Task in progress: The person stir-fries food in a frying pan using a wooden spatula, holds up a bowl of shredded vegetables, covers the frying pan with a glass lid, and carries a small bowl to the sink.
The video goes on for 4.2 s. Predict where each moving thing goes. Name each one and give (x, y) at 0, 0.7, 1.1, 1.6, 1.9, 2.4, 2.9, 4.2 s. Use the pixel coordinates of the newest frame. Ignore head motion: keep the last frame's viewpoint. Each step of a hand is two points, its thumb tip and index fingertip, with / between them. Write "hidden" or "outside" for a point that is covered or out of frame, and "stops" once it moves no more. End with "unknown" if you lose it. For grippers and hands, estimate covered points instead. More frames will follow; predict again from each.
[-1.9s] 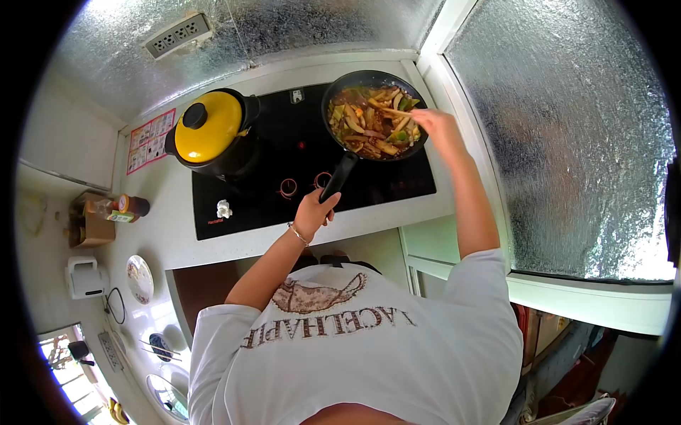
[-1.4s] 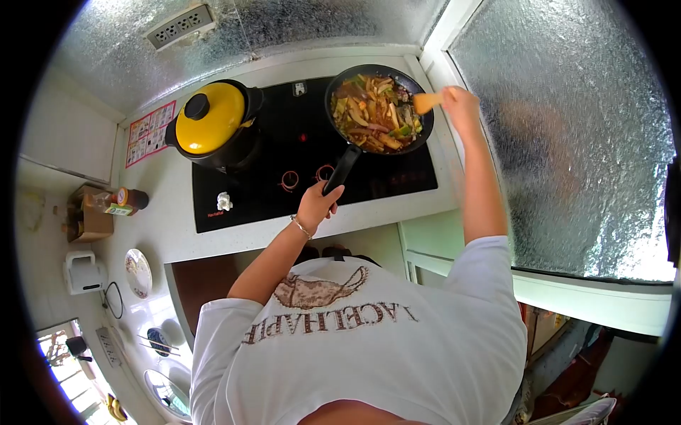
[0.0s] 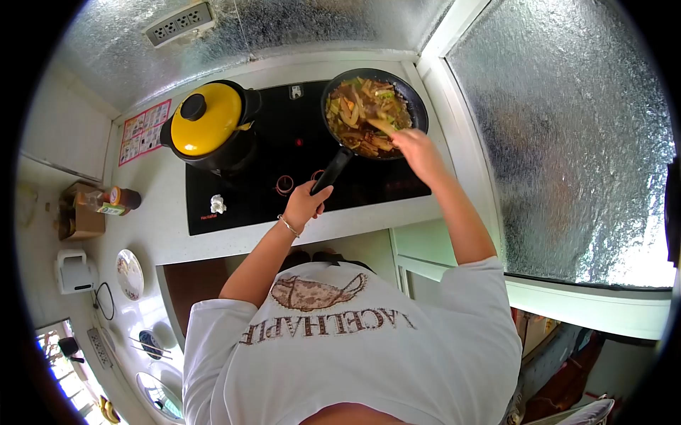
wooden spatula: (384, 127) (365, 130) (382, 132) (377, 122) (378, 116) (359, 121) (368, 117) (382, 123)
left hand: (333, 188)/(327, 196) (325, 181)/(323, 188) (322, 179)/(319, 188) (322, 178)/(318, 187) (322, 180)/(320, 186) (322, 179)/(316, 189) (322, 180)/(317, 189) (324, 178)/(321, 164)
right hand: (398, 143)/(395, 137) (389, 150)/(384, 141) (400, 142)/(397, 135) (398, 140)/(395, 132) (398, 132)/(395, 125) (378, 140)/(374, 131) (390, 132)/(386, 123) (406, 137)/(401, 129)

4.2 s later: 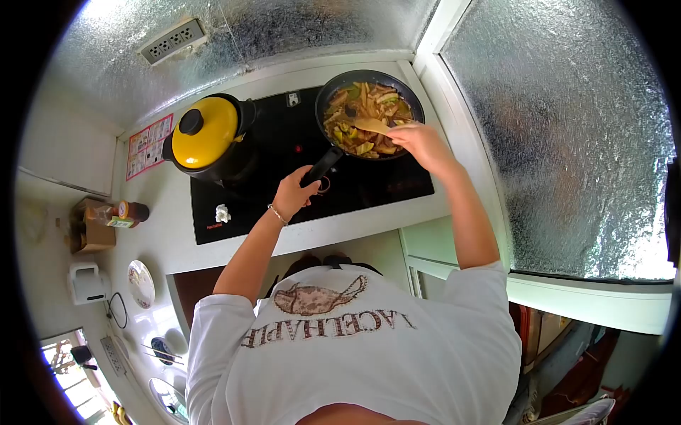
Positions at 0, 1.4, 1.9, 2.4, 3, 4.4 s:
wooden spatula: (372, 125) (400, 138) (393, 121) (393, 136) (383, 118) (357, 123)
right hand: (398, 137)/(393, 130) (422, 136)/(420, 131) (412, 122)/(410, 117) (415, 143)/(413, 137) (399, 128)/(398, 121) (378, 122)/(376, 117)

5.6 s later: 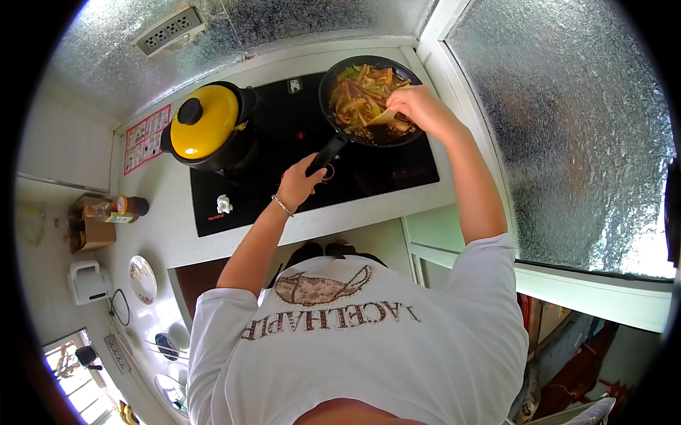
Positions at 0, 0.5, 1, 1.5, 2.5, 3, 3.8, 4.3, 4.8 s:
wooden spatula: (384, 117) (401, 106) (390, 109) (382, 103) (401, 110) (403, 121) (378, 97) (374, 120) (385, 117)
right hand: (396, 110)/(394, 105) (424, 100)/(422, 97) (405, 117)/(403, 110) (398, 116)/(397, 108) (424, 122)/(422, 116) (423, 134)/(420, 126) (398, 118)/(395, 110) (397, 131)/(392, 124) (413, 134)/(410, 126)

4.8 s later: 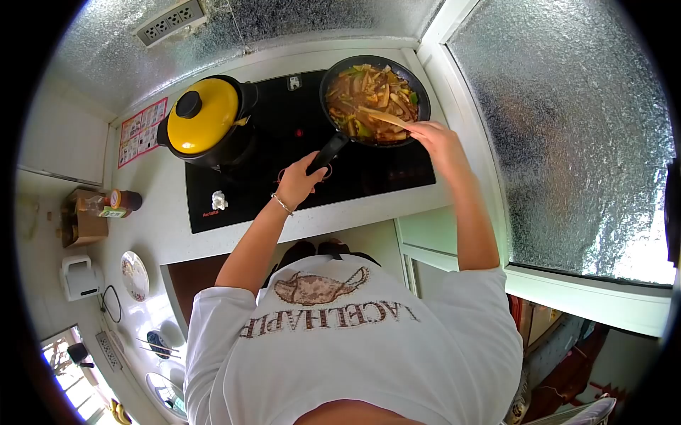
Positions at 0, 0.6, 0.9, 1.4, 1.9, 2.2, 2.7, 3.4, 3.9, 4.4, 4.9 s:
wooden spatula: (387, 118) (370, 111) (399, 81) (398, 83) (402, 100) (410, 101) (404, 109) (377, 112) (410, 125) (405, 121) (398, 121)
right hand: (415, 136)/(412, 128) (392, 132)/(387, 123) (412, 100)/(411, 92) (405, 97)/(405, 91) (419, 116)/(417, 109) (423, 119)/(422, 111) (426, 128)/(423, 119) (405, 131)/(403, 122) (431, 132)/(428, 125) (425, 132)/(424, 126) (412, 139)/(411, 131)

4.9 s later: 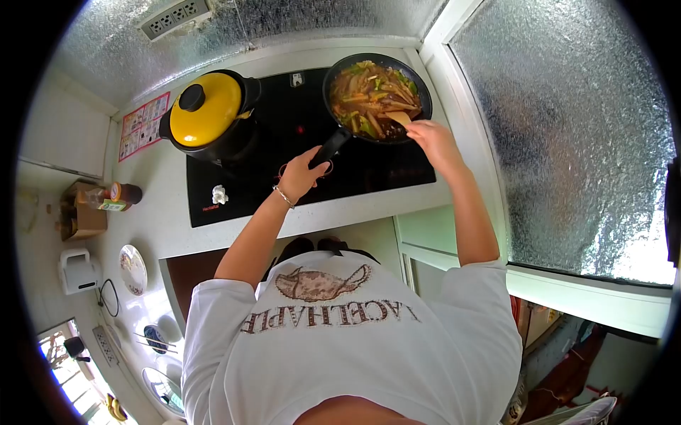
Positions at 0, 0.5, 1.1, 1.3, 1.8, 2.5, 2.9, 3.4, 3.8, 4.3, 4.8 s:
wooden spatula: (400, 118) (406, 109) (395, 96) (386, 108) (360, 113) (402, 94) (378, 105) (397, 95) (410, 114) (407, 98) (385, 92)
right hand: (414, 135)/(413, 128) (424, 126)/(423, 119) (402, 116)/(402, 108) (399, 122)/(398, 111) (378, 133)/(375, 124) (417, 113)/(416, 104) (399, 127)/(396, 117) (413, 115)/(410, 106) (427, 130)/(425, 122) (426, 117)/(425, 109) (406, 111)/(404, 103)

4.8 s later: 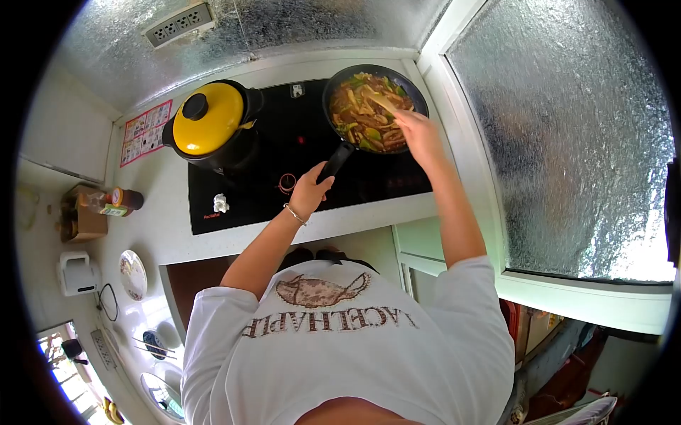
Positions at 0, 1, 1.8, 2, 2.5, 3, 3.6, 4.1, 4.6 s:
wooden spatula: (383, 103) (390, 124) (393, 117) (366, 132) (371, 132) (378, 140) (396, 135) (380, 125) (377, 103)
left hand: (335, 180)/(334, 166) (346, 187)/(346, 170) (346, 191)/(349, 172) (343, 189)/(346, 169) (342, 190)/(345, 170) (340, 189)/(344, 170) (339, 186)/(338, 171) (334, 182)/(334, 166) (334, 181)/(334, 164)
right hand: (404, 122)/(402, 113) (410, 146)/(407, 136) (408, 139)/(404, 129) (392, 155)/(387, 145) (389, 157)/(385, 148) (402, 160)/(396, 151) (423, 155)/(417, 144) (398, 144)/(394, 134) (394, 129)/(390, 119)

